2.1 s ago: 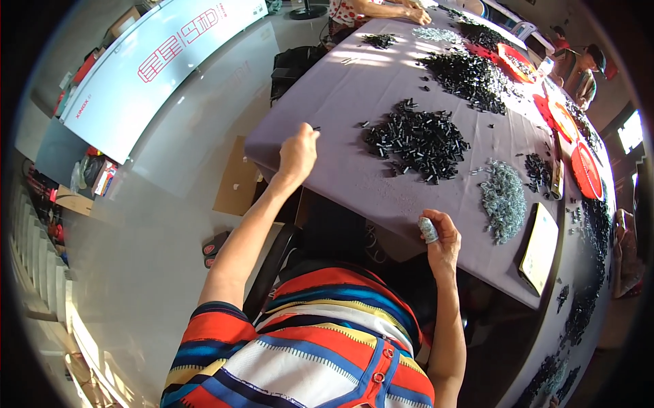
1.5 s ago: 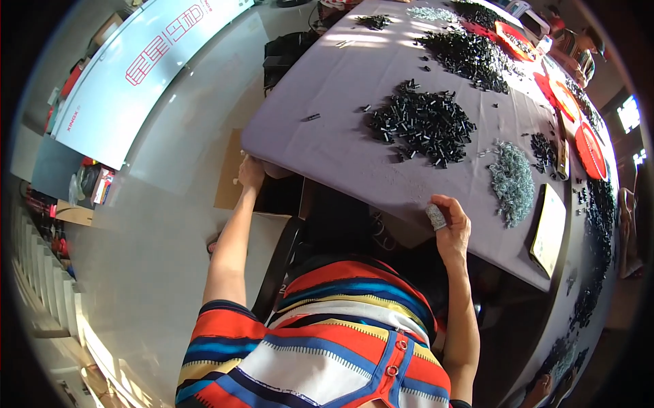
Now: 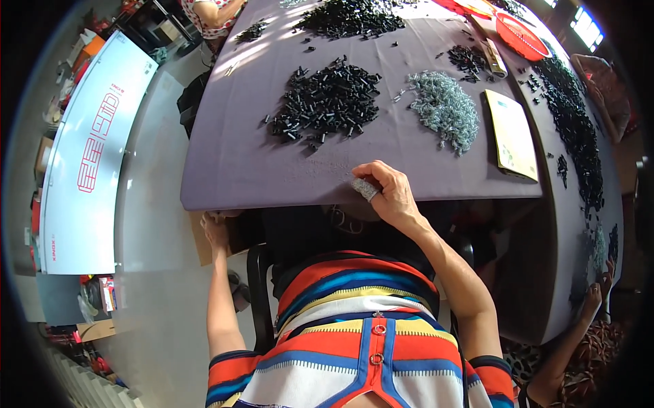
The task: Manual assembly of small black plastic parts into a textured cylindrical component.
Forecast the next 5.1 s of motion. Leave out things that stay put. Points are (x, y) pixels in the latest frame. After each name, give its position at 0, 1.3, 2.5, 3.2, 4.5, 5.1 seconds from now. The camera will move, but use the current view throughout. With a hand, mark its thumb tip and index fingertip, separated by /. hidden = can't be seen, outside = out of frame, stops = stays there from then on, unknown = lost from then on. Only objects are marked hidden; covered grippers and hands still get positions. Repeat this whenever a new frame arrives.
small black plastic cylinder: hidden hidden hidden (326, 136) (362, 172) (336, 170)
left hand: (218, 213)/(213, 211) (289, 161)/(288, 156) (321, 151)/(315, 142) (327, 142)/(325, 134) (361, 176)/(363, 168) (353, 185)/(353, 176)
right hand: (367, 185)/(359, 172) (403, 99)/(399, 96) (394, 156)/(393, 144) (396, 161)/(390, 149) (378, 176)/(371, 163) (360, 184)/(359, 173)

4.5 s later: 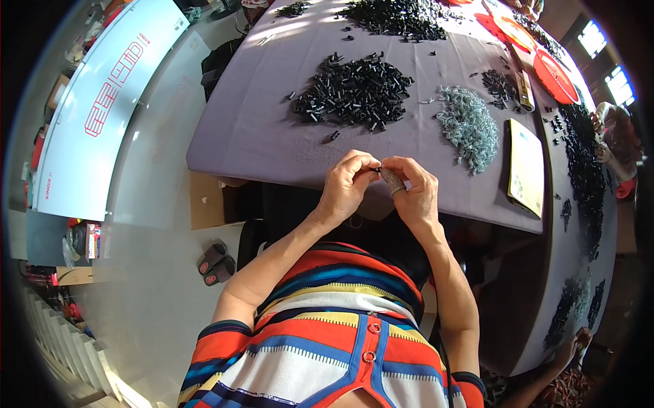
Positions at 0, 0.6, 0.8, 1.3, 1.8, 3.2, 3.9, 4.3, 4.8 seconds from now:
small black plastic cylinder: (376, 169) (350, 162) (342, 160) (328, 153) (329, 151) (378, 168) stops
left hand: (374, 173)/(378, 166) (365, 180)/(367, 171) (342, 166)/(340, 158) (331, 157)/(329, 151) (331, 155)/(330, 150) (372, 168)/(374, 159) (375, 169)/(381, 153) (377, 171)/(383, 156) (376, 174)/(381, 160)
right hand: (390, 176)/(387, 162) (372, 181)/(373, 169) (376, 145)/(375, 137) (360, 122)/(351, 117) (372, 122)/(359, 116) (398, 189)/(390, 171) (400, 191)/(394, 176) (400, 190)/(397, 178) (395, 189)/(393, 180)

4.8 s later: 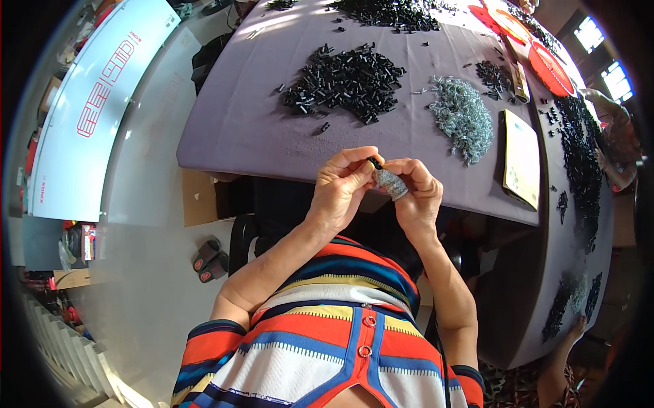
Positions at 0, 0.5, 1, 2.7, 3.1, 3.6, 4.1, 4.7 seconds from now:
small black plastic cylinder: (374, 162) (372, 161) (381, 174) (308, 135) (290, 134) (271, 134) (252, 135) (252, 135)
small black plastic cylinder: (325, 126) (325, 126) (325, 126) (325, 126) (325, 126) (325, 126) (325, 126) (337, 133)
left hand: (368, 165)/(373, 150) (364, 165)/(370, 145) (372, 172)/(377, 149) (312, 141)/(313, 136) (263, 132)/(262, 125) (266, 131)/(264, 124) (301, 134)/(301, 130) (337, 138)/(338, 133)
right hand: (388, 181)/(386, 171) (382, 176)/(388, 166) (365, 192)/(373, 158) (385, 166)/(387, 154) (405, 161)/(403, 152) (425, 93)/(421, 91) (411, 125)/(408, 117) (391, 160)/(385, 147)

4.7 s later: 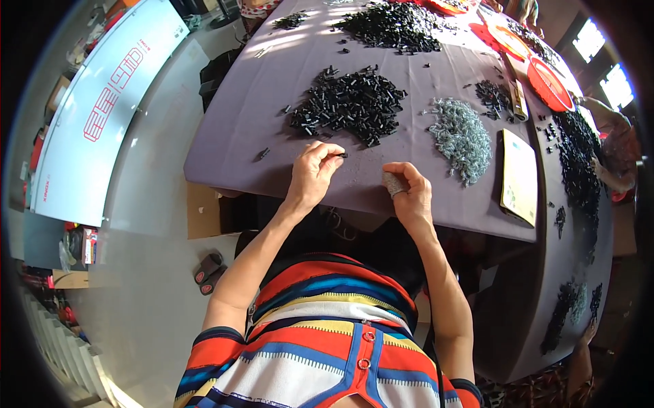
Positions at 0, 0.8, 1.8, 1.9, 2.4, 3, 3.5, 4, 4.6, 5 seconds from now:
small black plastic cylinder: (341, 155) (364, 192) (353, 172) (353, 172) (352, 173) (350, 172) (350, 174) (352, 171) (357, 178) (355, 175)
left hand: (341, 159)/(342, 154) (360, 195)/(364, 189) (351, 176)/(354, 169) stops
right hand: (393, 182)/(387, 169) (373, 198)/(372, 190) (387, 150)/(369, 129) (383, 153)/(367, 135) (406, 162)/(390, 144) (396, 149)/(387, 138) (383, 150)/(373, 142) (382, 171)/(377, 162) (371, 191)/(368, 179) (365, 189)/(364, 181)

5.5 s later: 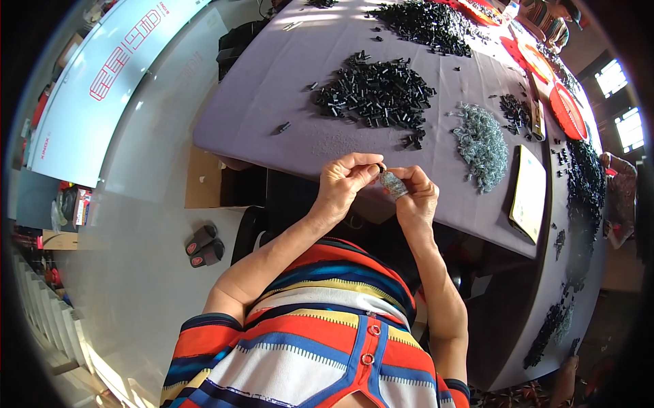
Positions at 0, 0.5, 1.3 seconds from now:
small black plastic cylinder: (381, 166) (378, 165) (384, 182)
right hand: (388, 180)/(389, 175) (384, 179)/(389, 177) (370, 197)/(378, 172)

